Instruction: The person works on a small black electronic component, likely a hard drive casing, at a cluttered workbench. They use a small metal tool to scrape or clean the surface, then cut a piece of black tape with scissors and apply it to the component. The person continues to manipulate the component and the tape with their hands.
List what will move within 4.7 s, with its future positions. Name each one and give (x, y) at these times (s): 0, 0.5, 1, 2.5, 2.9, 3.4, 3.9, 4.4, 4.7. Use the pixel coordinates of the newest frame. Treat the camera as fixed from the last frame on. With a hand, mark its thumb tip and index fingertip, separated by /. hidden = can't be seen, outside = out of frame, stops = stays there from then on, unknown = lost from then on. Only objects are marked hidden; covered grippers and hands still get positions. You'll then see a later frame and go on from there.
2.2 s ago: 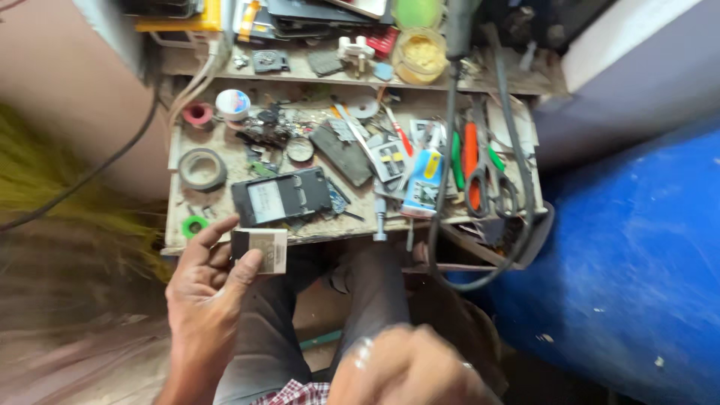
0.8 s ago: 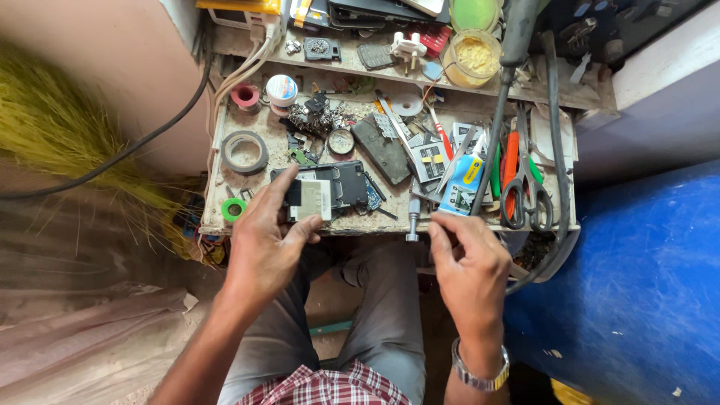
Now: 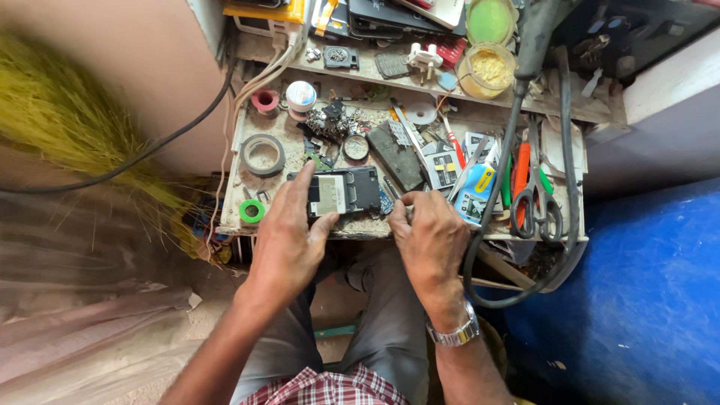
narrow black plastic strip: (394, 191) (401, 211) (369, 242) (340, 239) (346, 243) (349, 231) (345, 233) (350, 243) (352, 250)
left hand: (334, 216)/(309, 159) (350, 210)/(336, 173) (351, 234)/(357, 224) (320, 230)/(326, 224) (335, 239)/(342, 218) (354, 248)/(352, 206) (351, 250)/(349, 204) (353, 269)/(355, 210) (354, 276)/(357, 216)
right hand: (397, 202)/(407, 203) (414, 225)/(409, 231) (391, 254)/(381, 248) (359, 250)/(354, 244) (357, 254)/(362, 246) (365, 255)/(370, 246) (364, 261)/(366, 248) (364, 267)/(368, 263) (364, 273)/(372, 269)

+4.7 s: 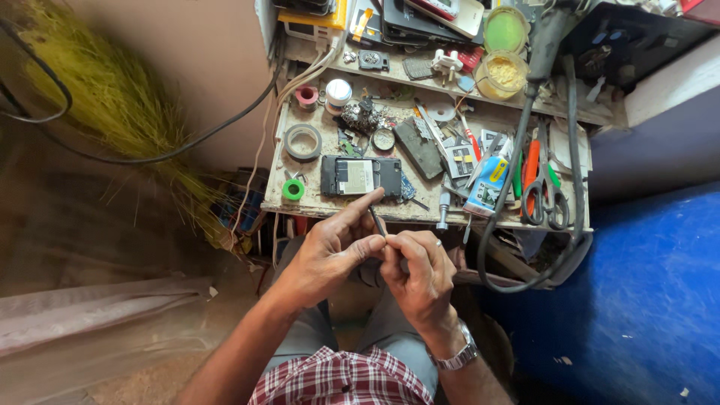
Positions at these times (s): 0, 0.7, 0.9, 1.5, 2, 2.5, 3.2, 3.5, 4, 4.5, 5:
narrow black plastic strip: (377, 219) (371, 227) (371, 227) (370, 231) (369, 233) (373, 241) (392, 240) (441, 242) (456, 247) (429, 247) (406, 264)
tiny thin metallic strip: hidden hidden hidden hidden hidden hidden (377, 229) (381, 215) (397, 208) (413, 201) (413, 201)
left hand: (378, 241)/(381, 191) (375, 248)/(373, 200) (373, 247)/(370, 199) (373, 256)/(374, 202) (370, 253)/(372, 200) (378, 261)/(385, 205) (364, 248)/(373, 240) (374, 231)/(382, 225) (413, 207)/(404, 201) (417, 242)/(423, 237) (384, 267)/(388, 262)
right hand: (387, 240)/(395, 235) (386, 250)/(387, 236) (385, 249)/(386, 235) (382, 251)/(385, 242) (381, 252)/(383, 243) (383, 250)/(379, 242) (398, 244)/(395, 240) (448, 240)/(437, 239) (463, 252)/(457, 243) (447, 254)/(435, 246) (426, 274)/(420, 259)

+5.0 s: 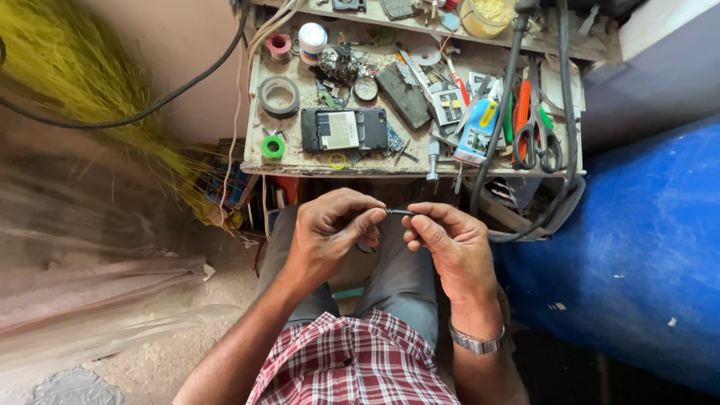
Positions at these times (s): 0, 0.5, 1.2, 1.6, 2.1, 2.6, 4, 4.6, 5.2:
flat phone battery with pale label: (339, 130) (339, 130) (339, 130) (339, 130) (339, 130) (345, 126) (344, 225) (336, 232) (334, 232)
narrow black plastic strip: (399, 213) (390, 224) (388, 222) (381, 222) (406, 206) (418, 200) (358, 215) (351, 227) (346, 223)
left hand: (377, 215)/(381, 210) (371, 232)/(374, 220) (371, 229)/(374, 219) (373, 226)/(379, 219) (377, 192)/(372, 160) (345, 147)/(344, 110) (352, 225)/(350, 198) (351, 236)/(351, 227) (336, 222)/(341, 218)
right hand: (421, 222)/(414, 208) (412, 231)/(407, 218) (411, 231)/(404, 215) (397, 236)/(389, 223) (414, 223)/(411, 213) (428, 215)/(424, 206) (373, 227)/(371, 218) (366, 241)/(362, 230) (361, 251)/(363, 223)

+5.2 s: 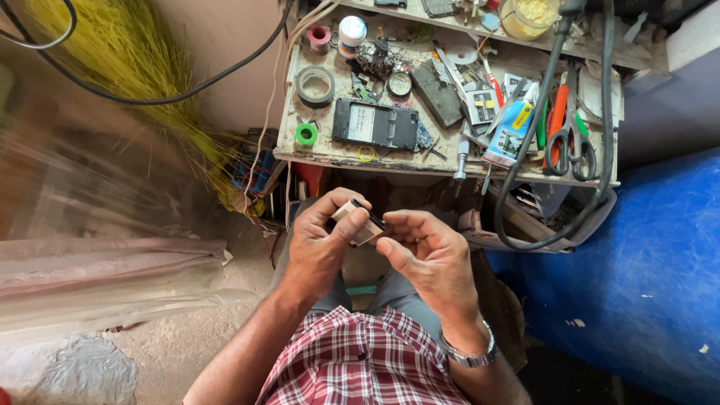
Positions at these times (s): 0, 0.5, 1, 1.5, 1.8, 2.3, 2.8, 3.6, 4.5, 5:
flat phone battery with pale label: (358, 223) (359, 224) (358, 224) (362, 228) (359, 227) (361, 228) (369, 231) (362, 188) (373, 96) (361, 102)
narrow black plastic strip: (370, 215) (372, 217) (377, 220) (376, 219) (374, 216) (376, 217) (390, 221) (373, 177) (414, 119) (395, 137)
left hand: (361, 213)/(366, 209) (362, 215)/(367, 211) (375, 226)/(374, 221) (368, 218)/(372, 215) (361, 212)/(371, 211) (368, 218)/(372, 217) (382, 223)/(381, 219) (364, 190)/(366, 183) (380, 114)/(381, 88) (370, 172)/(383, 133)
right hand: (383, 244)/(387, 217) (383, 240)/(388, 224) (388, 240)/(391, 225) (386, 242)/(398, 213) (383, 242)/(397, 210) (385, 241)/(387, 220) (402, 236)/(396, 225) (394, 186)/(390, 178) (428, 138)/(421, 131) (388, 159)/(386, 152)

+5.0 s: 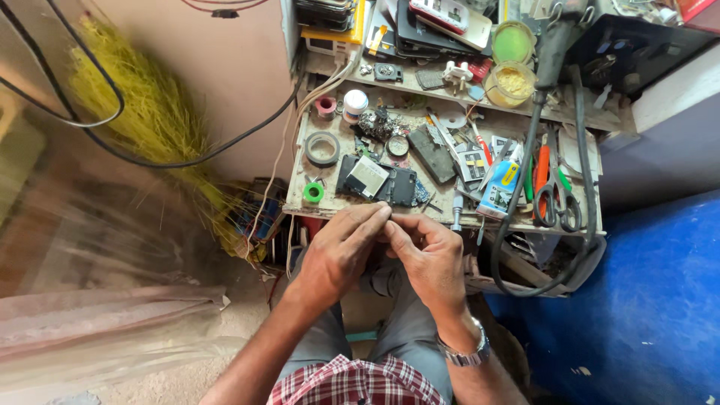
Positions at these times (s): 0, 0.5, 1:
narrow black plastic strip: (396, 206) (377, 226) (353, 244)
left hand: (374, 239)/(386, 207) (361, 267)/(376, 235) (352, 275)/(348, 254)
right hand: (389, 226)/(387, 218) (380, 257)/(379, 245) (377, 256)/(381, 243)

